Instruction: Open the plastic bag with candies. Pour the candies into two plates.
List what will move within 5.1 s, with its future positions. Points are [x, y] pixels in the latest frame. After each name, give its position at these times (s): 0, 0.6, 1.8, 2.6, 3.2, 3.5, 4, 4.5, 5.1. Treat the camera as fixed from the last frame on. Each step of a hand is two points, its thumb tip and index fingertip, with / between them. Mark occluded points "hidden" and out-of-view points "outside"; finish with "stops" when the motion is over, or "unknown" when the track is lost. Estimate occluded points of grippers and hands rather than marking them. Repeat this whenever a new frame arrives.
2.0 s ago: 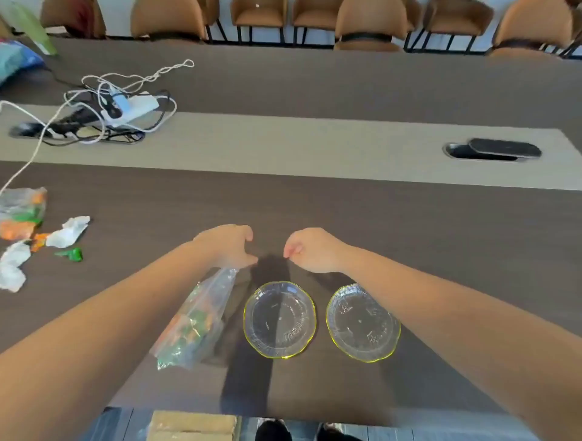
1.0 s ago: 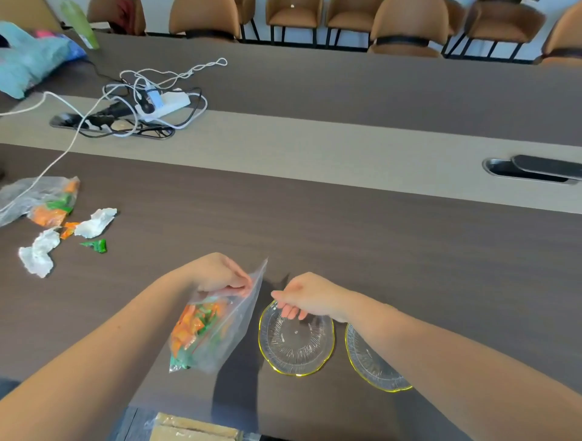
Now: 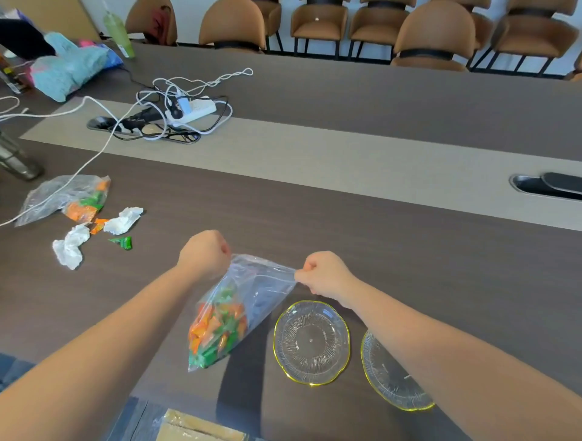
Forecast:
clear plastic zip bag of candies: [235, 307] [239, 294] [329, 240] [351, 299] [346, 304] [340, 307] [332, 300] [333, 300] [328, 302]
left hand: [217, 253]/[225, 258] [215, 237]/[228, 235] [309, 181]/[325, 176] [294, 287]/[289, 283] [290, 315]/[292, 317] [271, 318]/[289, 312] [321, 330]/[331, 303] [317, 322]/[327, 308] [300, 326]/[296, 317]
right hand: [299, 275]/[306, 281] [303, 257]/[301, 260] [322, 259]/[321, 250] [382, 253]/[376, 262] [362, 263]/[363, 258] [349, 269]/[351, 261] [332, 269]/[332, 257] [332, 265]/[333, 252] [332, 269]/[356, 268]

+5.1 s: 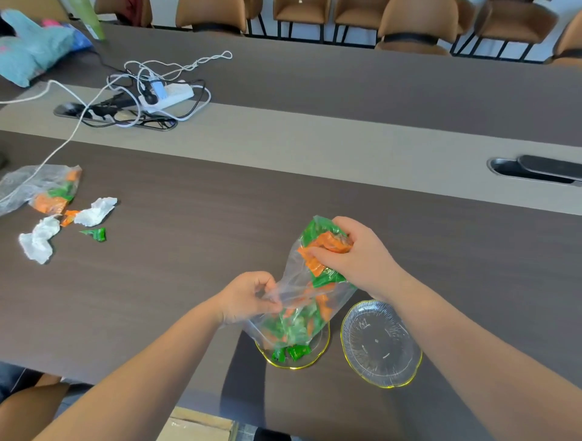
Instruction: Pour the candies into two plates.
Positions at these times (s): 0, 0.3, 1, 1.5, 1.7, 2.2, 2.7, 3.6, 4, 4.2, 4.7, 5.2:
clear plastic zip bag of candies: [304, 286] [304, 279] [309, 270] [345, 260] [358, 260] [400, 264] [442, 297] [425, 309] [426, 307] [424, 310] [431, 310] [439, 306]
left hand: [278, 311]/[273, 302] [288, 309]/[278, 307] [283, 299]/[286, 303] [307, 283]/[308, 279] [321, 279]/[322, 277] [361, 274]/[362, 278] [407, 311]/[402, 314] [444, 294]/[437, 245] [438, 248]/[440, 248] [439, 251]/[443, 253] [433, 245]/[443, 257] [417, 235]/[420, 252]
right hand: [306, 252]/[330, 250] [300, 251]/[321, 246] [309, 238]/[321, 229] [365, 222]/[373, 213] [387, 220]/[392, 215] [437, 231]/[444, 227] [475, 260]/[483, 255] [431, 282]/[443, 267] [441, 294]/[438, 265] [458, 304]/[442, 267] [481, 298]/[467, 285] [487, 301]/[463, 286]

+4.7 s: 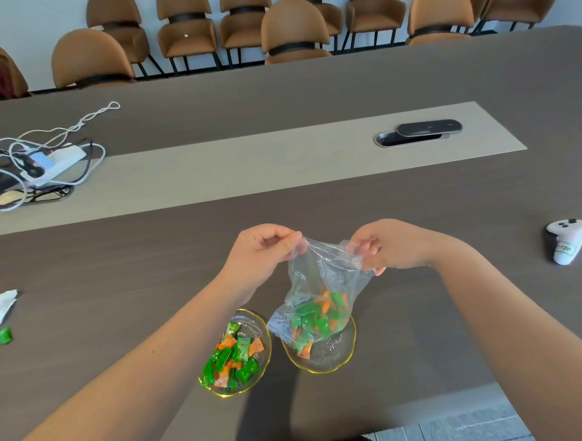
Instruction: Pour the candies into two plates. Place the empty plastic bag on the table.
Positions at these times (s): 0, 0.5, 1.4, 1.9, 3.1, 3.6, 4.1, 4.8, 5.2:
clear plastic zip bag of candies: [320, 291] [317, 285] [308, 283] [298, 266] [111, 295] [114, 323] [135, 340] [124, 327] [124, 327]
left hand: [298, 236]/[306, 243] [275, 233]/[281, 247] [269, 247]/[270, 263] [247, 208]/[251, 222] [69, 260]/[65, 257] [83, 302]/[82, 306] [97, 319]/[95, 322] [151, 314]/[152, 321] [203, 344]/[205, 341]
right hand: [362, 264]/[348, 257] [356, 267]/[335, 261] [342, 285]/[328, 294] [335, 242]/[319, 247] [137, 239]/[141, 226] [151, 269]/[156, 262] [169, 282]/[177, 279] [278, 258]/[270, 263] [336, 299]/[328, 295]

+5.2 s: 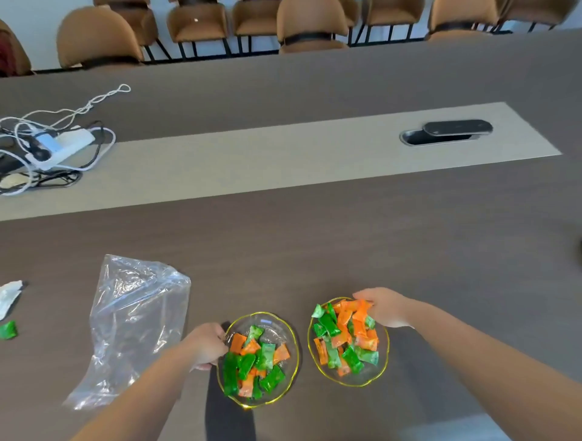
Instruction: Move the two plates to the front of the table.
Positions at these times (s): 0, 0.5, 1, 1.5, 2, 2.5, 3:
gold-rimmed glass plate: [257, 359] [256, 344] [252, 317] [238, 249] [219, 184] [215, 155] [207, 158]
gold-rimmed glass plate: [348, 341] [348, 341] [334, 322] [308, 250] [286, 189] [284, 157] [274, 158]
left hand: [224, 349]/[227, 345] [212, 346]/[225, 344] [211, 331]/[220, 325] [207, 262]/[212, 257] [194, 200]/[199, 195] [199, 174]/[199, 169] [193, 176]/[194, 172]
right hand: [366, 305]/[355, 301] [370, 303]/[367, 309] [366, 292]/[360, 302] [342, 240]/[333, 243] [314, 185]/[306, 186] [306, 162]/[301, 158] [297, 163]/[291, 162]

